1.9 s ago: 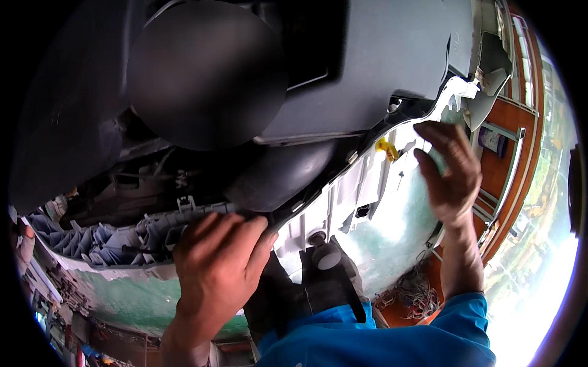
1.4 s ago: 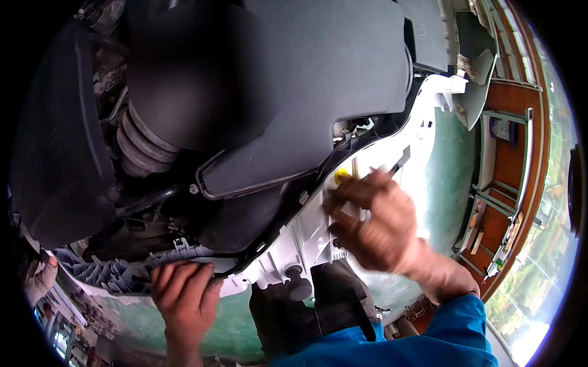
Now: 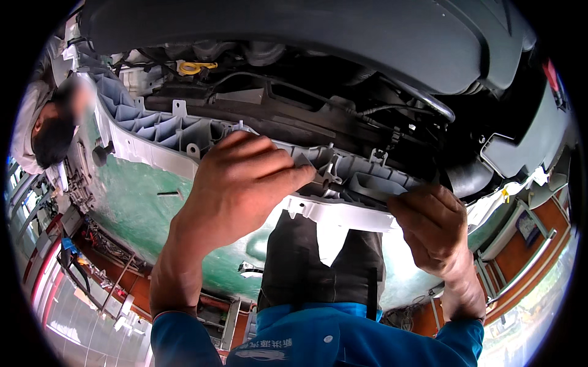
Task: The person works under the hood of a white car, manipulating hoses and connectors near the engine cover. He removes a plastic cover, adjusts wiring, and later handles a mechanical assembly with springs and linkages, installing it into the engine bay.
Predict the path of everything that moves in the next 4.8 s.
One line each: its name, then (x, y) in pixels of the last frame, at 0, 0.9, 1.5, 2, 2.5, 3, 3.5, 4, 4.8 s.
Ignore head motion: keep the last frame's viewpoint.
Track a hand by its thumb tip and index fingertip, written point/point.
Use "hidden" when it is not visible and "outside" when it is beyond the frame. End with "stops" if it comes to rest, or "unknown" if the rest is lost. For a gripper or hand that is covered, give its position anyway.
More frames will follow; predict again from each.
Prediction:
thin black hood release cable: (345, 189) (351, 164) (351, 164) hidden hidden hidden hidden hidden hidden
left hand: (288, 177)/(309, 168) (204, 163)/(206, 136) (172, 133)/(173, 107) (308, 190)/(305, 159) (426, 195)/(455, 175) (420, 191)/(443, 170) (402, 192)/(434, 162) (396, 198)/(424, 159) (431, 217)/(447, 201)
right hand: (399, 217)/(395, 202) (397, 192)/(409, 176) (354, 255)/(371, 243) (366, 287)/(363, 289) (387, 272)/(383, 266) (397, 269)/(392, 264) (391, 265)/(387, 263) (454, 243)/(449, 241) (450, 237)/(447, 232)

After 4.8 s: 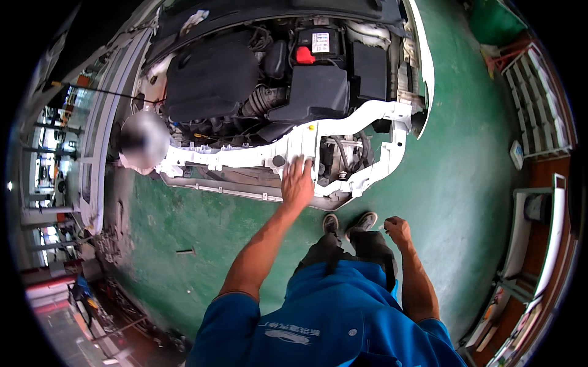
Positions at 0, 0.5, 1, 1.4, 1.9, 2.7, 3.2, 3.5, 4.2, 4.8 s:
left hand: (307, 180)/(306, 162) (284, 302)/(284, 300) (305, 298)/(300, 295) outside (90, 329)/(76, 326) (64, 262)/(58, 265) (122, 233)/(123, 231) (141, 219)/(141, 216) (175, 210)/(177, 210) (158, 177)/(159, 174)
right hand: (386, 223)/(385, 224) (410, 233)/(412, 234) (377, 209)/(378, 209) (184, 296)/(149, 268) (70, 328)/(54, 326) (59, 236)/(50, 232) (175, 204)/(180, 199) (178, 199)/(182, 196) (163, 147)/(164, 142) (158, 150)/(159, 138)

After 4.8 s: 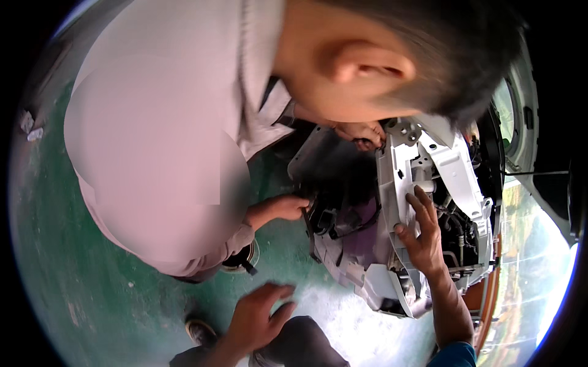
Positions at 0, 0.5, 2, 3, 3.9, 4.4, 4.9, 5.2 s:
long black plastic bracket: (248, 266) (248, 266) (248, 266) (248, 266) (248, 266) (248, 266) (239, 253) (265, 248)
left hand: (295, 302)/(291, 288) (354, 189)/(352, 185) (312, 280)/(309, 278) (304, 275)/(300, 275) (268, 300)/(265, 300) (231, 267)/(230, 239) (228, 263)/(222, 235) (221, 251)/(219, 232)
right hand: (393, 226)/(411, 193) (384, 231)/(406, 192) (394, 238)/(414, 197) (395, 238)/(415, 196) (396, 226)/(408, 191) (394, 233)/(406, 199) (238, 269)/(240, 250) (272, 259)/(274, 244)

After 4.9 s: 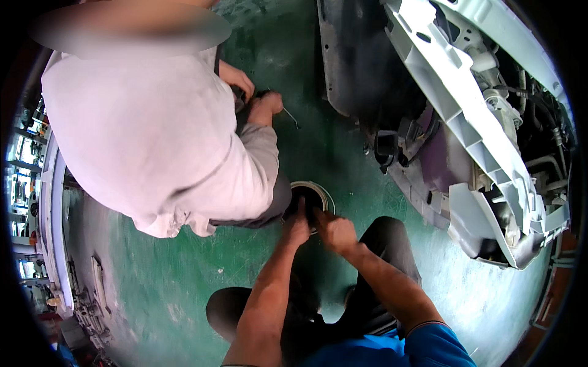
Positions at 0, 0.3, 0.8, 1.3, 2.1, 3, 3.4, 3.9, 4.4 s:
metal hood latch with spring: hidden (302, 208) (302, 205) (273, 197) outside hidden hidden hidden hidden
long black plastic bracket: (314, 211) (330, 198) (329, 169) (319, 180) (406, 87) hidden hidden hidden hidden
left hand: (312, 226)/(300, 199) (300, 215)/(295, 196) (302, 207)/(307, 203) (265, 202)/(265, 190) outside/(322, 363) unknown
right hand: (317, 229)/(315, 209) (342, 208)/(341, 191) (349, 167)/(345, 169) (343, 192)/(353, 188) outside/(451, 354) unknown

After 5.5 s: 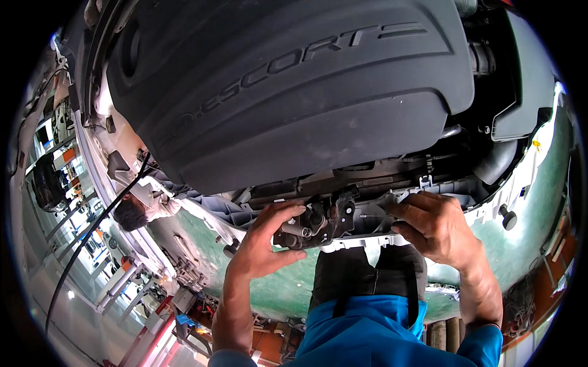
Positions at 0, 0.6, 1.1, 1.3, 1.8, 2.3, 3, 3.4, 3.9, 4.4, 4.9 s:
metal hood latch with spring: (315, 223) (320, 227) (325, 229) (323, 229) (327, 239) (331, 238) (330, 248) (329, 251) (339, 260) (335, 262) (338, 256)
thin black hood release cable: (390, 217) (391, 228) (389, 224) (389, 222) (396, 211) (397, 212) (397, 210) (399, 211) (406, 214) stops
left hand: (302, 255)/(302, 209) (306, 252)/(295, 190) (311, 257)/(301, 192) (309, 256)/(302, 193) (304, 262)/(306, 210) (303, 259)/(310, 214) (311, 279)/(306, 210) (314, 284)/(306, 209) (313, 290)/(313, 221) (314, 289)/(299, 219) (300, 264)/(300, 233)
right hand: (399, 227)/(394, 208) (403, 235)/(394, 220) (405, 233)/(394, 215) (405, 230)/(393, 212) (406, 221)/(397, 202) (405, 221)/(398, 202) (406, 220)/(399, 201) (408, 221)/(400, 200) (384, 269)/(388, 240) (375, 277)/(374, 252) (375, 276)/(376, 256)

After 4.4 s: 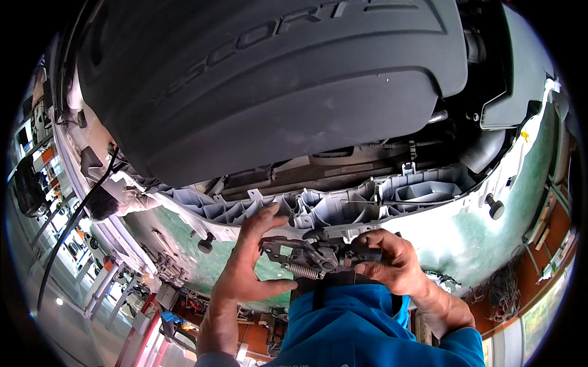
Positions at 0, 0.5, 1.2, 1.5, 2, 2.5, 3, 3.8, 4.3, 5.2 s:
metal hood latch with spring: (314, 255) (317, 248) (315, 245) (303, 245) (320, 225) (319, 222) (327, 214) (351, 198) (350, 197) (358, 197)
thin black hood release cable: (390, 203) (390, 203) (390, 203) (390, 203) (366, 207) (365, 205) (367, 204) (377, 208) (371, 205) (372, 205)
left hand: (293, 283)/(274, 211) (278, 258)/(276, 225) (276, 247)/(275, 224) (264, 234)/(268, 218) (280, 214)/(284, 198) (281, 212)/(287, 198) (294, 217)/(291, 197) (340, 241)/(320, 216) (348, 242)/(321, 216) (353, 238)/(334, 207)
right hand: (357, 269)/(355, 243) (357, 268)/(358, 247) (356, 260)/(352, 231) (401, 240)/(399, 217) (374, 213)/(364, 201) (375, 213)/(370, 206) (373, 213)/(371, 203) (376, 214)/(381, 204) stops

